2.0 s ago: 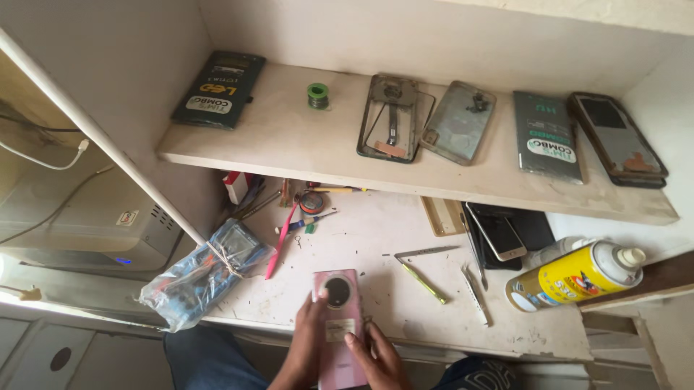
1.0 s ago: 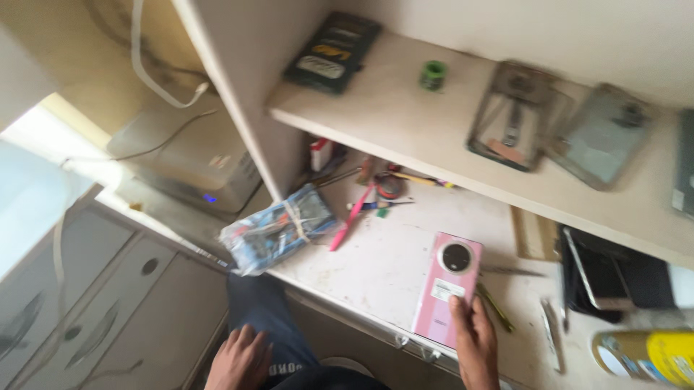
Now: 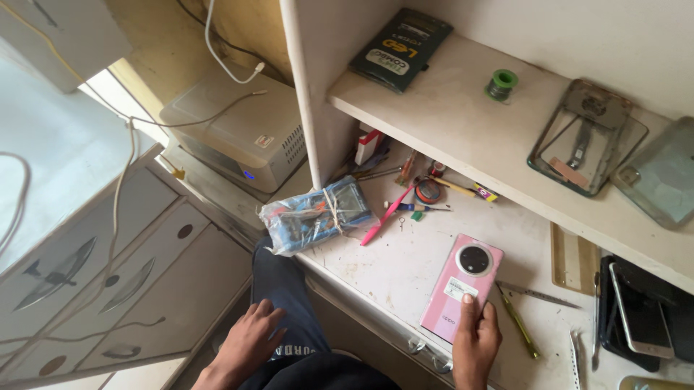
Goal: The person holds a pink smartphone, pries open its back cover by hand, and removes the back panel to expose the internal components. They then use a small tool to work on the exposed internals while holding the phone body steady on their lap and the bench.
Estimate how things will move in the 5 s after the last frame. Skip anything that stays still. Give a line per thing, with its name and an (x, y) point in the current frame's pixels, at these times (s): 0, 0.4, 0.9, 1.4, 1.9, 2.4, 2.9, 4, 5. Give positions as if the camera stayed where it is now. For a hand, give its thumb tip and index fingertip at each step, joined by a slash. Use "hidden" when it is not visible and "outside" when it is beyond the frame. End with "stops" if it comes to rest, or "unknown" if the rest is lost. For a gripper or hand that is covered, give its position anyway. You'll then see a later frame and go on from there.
small clear plastic case: hidden hidden hidden hidden hidden hidden (418, 279) (456, 299) hidden
left hand: (281, 332)/(283, 311) (285, 335)/(286, 314) (134, 321)/(131, 308) (68, 281)/(47, 269) (447, 148)/(447, 135) (440, 148)/(442, 139) (422, 270)/(421, 266) (432, 285)/(443, 282) (456, 317)/(458, 305)
right hand: (469, 299)/(463, 302) (472, 300)/(469, 309) (475, 300)/(473, 311) (472, 301)/(470, 313) (472, 298)/(470, 308) (473, 296)/(471, 304) (468, 309)/(489, 293) (463, 314)/(459, 302) (492, 290)/(456, 264)

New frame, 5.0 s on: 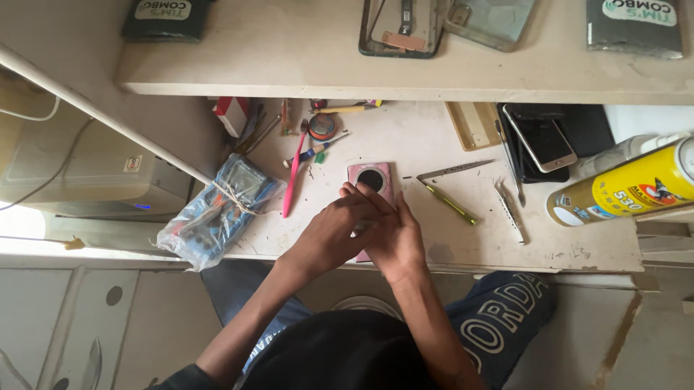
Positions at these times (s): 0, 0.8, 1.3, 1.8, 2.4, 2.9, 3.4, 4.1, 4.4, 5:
pink smartphone: (371, 206) (371, 206) (371, 206) (371, 206) (371, 206) (372, 212) (374, 211) (372, 210) (376, 232) (375, 268)
thin metal pry blade: hidden hidden (371, 232) (395, 223) (410, 230) (384, 263) (395, 267) (410, 272) (433, 256) (402, 215)
left hand: (375, 234)/(375, 222) (374, 245)/(373, 233) (367, 239)/(369, 232) (321, 214)/(330, 213) (330, 200)/(326, 189) (371, 187)/(354, 169) (395, 209)/(352, 165) (391, 200)/(365, 170) (399, 226)/(374, 192) (401, 272)/(376, 231)
right hand: (401, 192)/(360, 187) (396, 200)/(359, 198) (385, 230)/(380, 228) (413, 224)/(413, 222) (424, 232)/(422, 227) (392, 256)/(394, 241) (384, 258)/(383, 242) (413, 249)/(413, 239) (447, 228)/(444, 217) (416, 208)/(416, 196)

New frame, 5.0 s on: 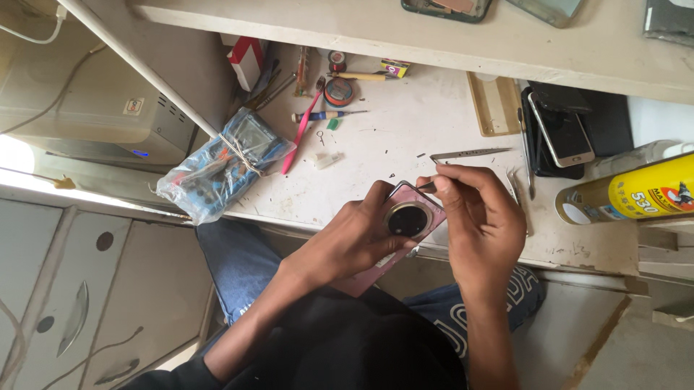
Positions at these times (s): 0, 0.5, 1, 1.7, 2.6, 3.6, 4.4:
pink smartphone: (385, 238) (386, 246) (383, 266) (372, 300) stops
thin metal pry blade: (424, 186) (420, 193) (425, 213) (418, 250) (421, 258) stops
left hand: (411, 245)/(389, 202) (414, 254)/(391, 208) (409, 248)/(400, 216) (389, 246)/(406, 260) (390, 248)/(415, 290) (391, 265)/(397, 257) (387, 269)/(394, 261)
right hand: (440, 181)/(441, 168) (428, 190)/(428, 178) (431, 221)/(431, 209) (424, 255)/(424, 250) (431, 258)/(426, 257) (422, 255)/(417, 252) (432, 260)/(428, 253)

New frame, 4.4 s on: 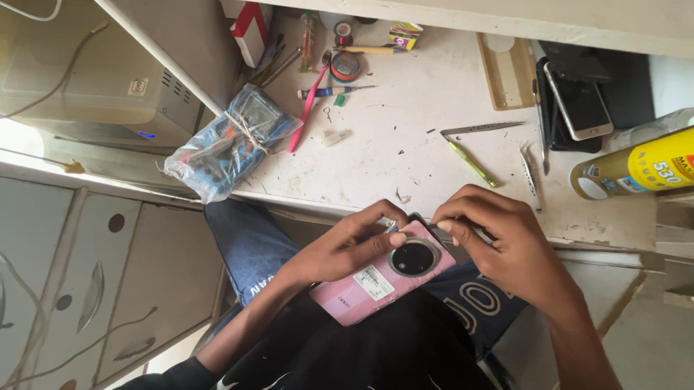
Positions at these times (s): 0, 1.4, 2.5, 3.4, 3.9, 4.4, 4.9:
pink smartphone: (382, 272) (374, 273) (376, 283) (366, 263) (373, 241) (374, 262) (368, 265)
thin metal pry blade: (433, 225) (437, 244) hidden hidden (440, 201) (435, 220) (429, 226)
left hand: (399, 240)/(405, 233) (389, 235)/(390, 237) (399, 257)/(367, 272) (385, 229)/(374, 253) (395, 209)/(374, 235) (391, 232)/(377, 249) (392, 235)/(387, 246)
right hand: (444, 230)/(440, 223) (440, 247)/(443, 246) (449, 271)/(453, 269) (431, 223)/(432, 225) (441, 192)/(449, 202) (433, 210)/(441, 223) (433, 219)/(435, 233)

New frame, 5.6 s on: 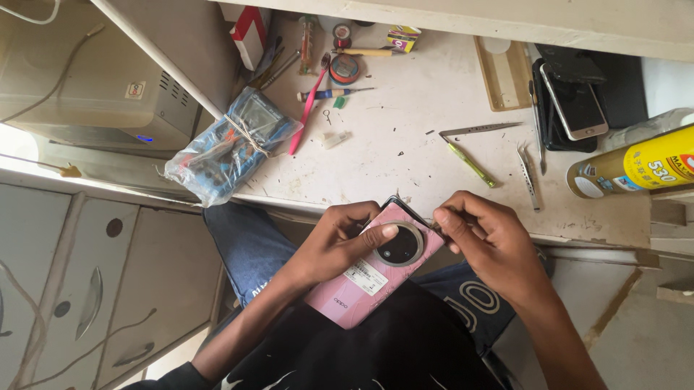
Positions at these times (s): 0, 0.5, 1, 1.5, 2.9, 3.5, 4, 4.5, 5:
pink smartphone: (375, 265) (375, 271) (374, 274) (365, 257) (350, 201) (348, 201) (344, 202) (342, 199) (337, 198)
thin metal pry blade: (435, 225) (430, 229) (433, 234) (450, 214) (394, 267) (396, 267) (392, 267) (392, 260) (384, 262)
left hand: (392, 232)/(391, 243) (395, 242)/(388, 252) (389, 240)/(389, 252) (370, 214)/(375, 224) (315, 153)/(333, 157) (313, 156)/(331, 161) (308, 158)/(325, 162) (301, 158)/(315, 172) (295, 159)/(310, 162)
right hand: (437, 216)/(437, 232) (433, 223)/(444, 230) (436, 230)/(445, 243) (466, 208)/(454, 218) (403, 277)/(399, 267) (408, 273)/(406, 265) (404, 272)/(403, 266) (406, 268)/(404, 262) (399, 265)/(395, 261)

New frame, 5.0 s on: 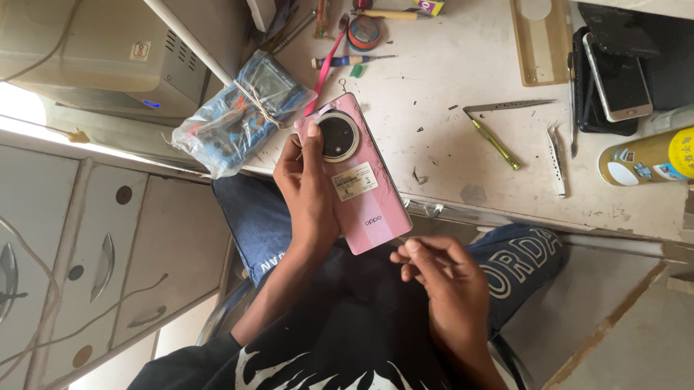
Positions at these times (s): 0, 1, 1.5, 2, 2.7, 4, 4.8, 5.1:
pink smartphone: (354, 174) (373, 166) (377, 168) (377, 170) (382, 163) (383, 165) (382, 193) (386, 211)
thin metal pry blade: (399, 243) (397, 244) (402, 246) (400, 245) (407, 242) (421, 247) (433, 219) (434, 192)
left hand: (310, 131)/(326, 135) (334, 117)/(349, 121) (338, 117)/(352, 129) (339, 118)/(356, 128) (372, 120)/(379, 117) (375, 135)/(383, 159) (378, 160)/(385, 181) (389, 179)/(390, 200)
right hand: (415, 247)/(411, 242) (417, 250)/(404, 249) (425, 244)/(413, 242) (420, 242)/(407, 242) (418, 245)/(407, 244) (432, 247)/(421, 247) (445, 230)/(437, 228) (443, 198)/(439, 199)

